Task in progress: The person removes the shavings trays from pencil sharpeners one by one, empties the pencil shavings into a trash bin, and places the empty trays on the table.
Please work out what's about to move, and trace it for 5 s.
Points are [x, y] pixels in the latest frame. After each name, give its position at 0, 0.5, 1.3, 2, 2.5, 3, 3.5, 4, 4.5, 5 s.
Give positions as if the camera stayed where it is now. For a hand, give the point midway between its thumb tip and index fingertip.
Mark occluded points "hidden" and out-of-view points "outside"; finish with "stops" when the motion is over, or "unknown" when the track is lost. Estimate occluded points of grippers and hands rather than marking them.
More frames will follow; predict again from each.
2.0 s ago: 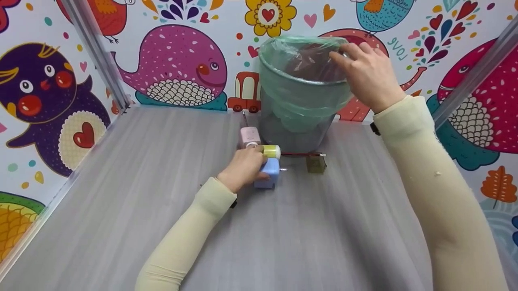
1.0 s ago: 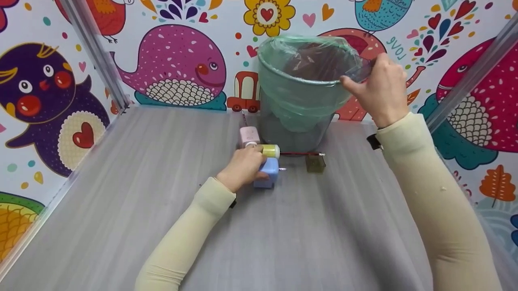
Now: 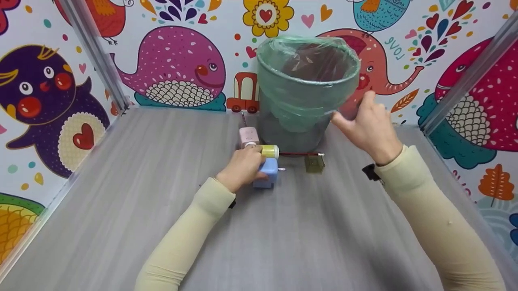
clear blue-gray shavings tray: [350, 108] [331, 148] [319, 169] [315, 180] [314, 180] [315, 179] [316, 179] stops
left hand: [265, 174] [265, 174] [265, 175] [265, 174] [264, 175] [265, 174] [265, 174] [267, 173] [250, 135] [249, 139]
right hand: [344, 111] [327, 157] [320, 181] [317, 190] [315, 195] [315, 194] [315, 191] [315, 186] stops

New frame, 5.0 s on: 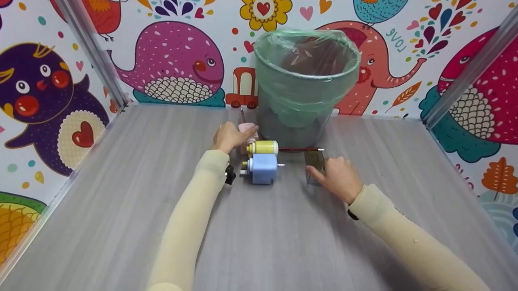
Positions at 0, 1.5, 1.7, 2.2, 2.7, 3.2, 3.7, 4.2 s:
pink pencil sharpener with pencil: [248, 131] [243, 130] [243, 130] [237, 134] [222, 148] [226, 157] [241, 164] [262, 176]
left hand: [248, 135] [246, 135] [245, 135] [238, 136] [221, 149] [224, 159] [241, 164] [260, 173]
right hand: [315, 178] [310, 180] [307, 175] [290, 169] [282, 170] [274, 173] [270, 176] [267, 188]

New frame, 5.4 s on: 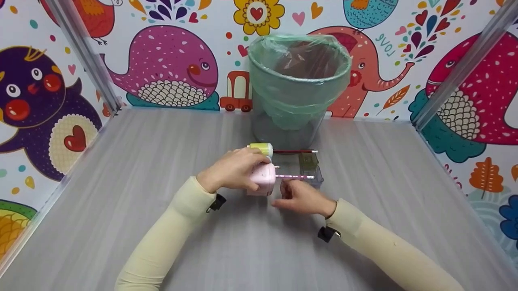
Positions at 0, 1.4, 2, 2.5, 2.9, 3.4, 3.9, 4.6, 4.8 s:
clear pink shavings tray: hidden [273, 196] [273, 195] [274, 194] [274, 194] [274, 194] [274, 194] [281, 195] [284, 195]
right hand: [276, 204] [268, 208] [264, 203] [264, 203] [263, 201] [264, 203] [264, 205] [276, 202] [280, 200]

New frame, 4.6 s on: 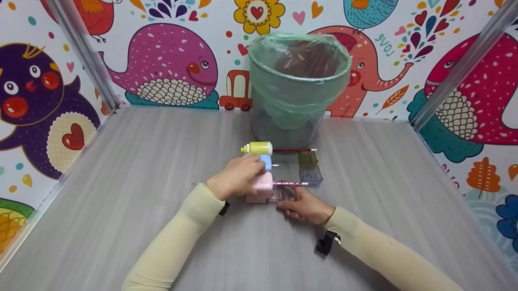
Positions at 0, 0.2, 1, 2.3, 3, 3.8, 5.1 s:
clear pink shavings tray: [281, 194] [284, 194] [301, 190] [320, 184] [325, 159] [336, 69] [332, 54]
right hand: [276, 201] [280, 199] [306, 194] [324, 188] [328, 165] [341, 74] [328, 64]

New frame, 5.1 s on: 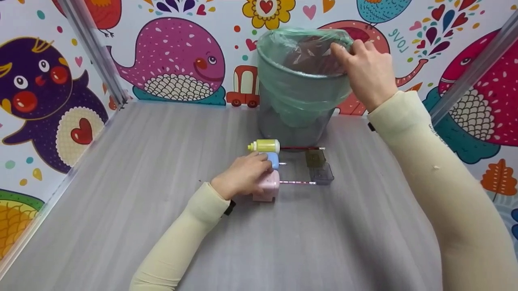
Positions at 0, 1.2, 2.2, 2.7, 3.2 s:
clear pink shavings tray: [344, 50] [346, 50] [364, 92] [340, 174] [327, 196]
right hand: [340, 60] [343, 60] [363, 100] [342, 185] [332, 212]

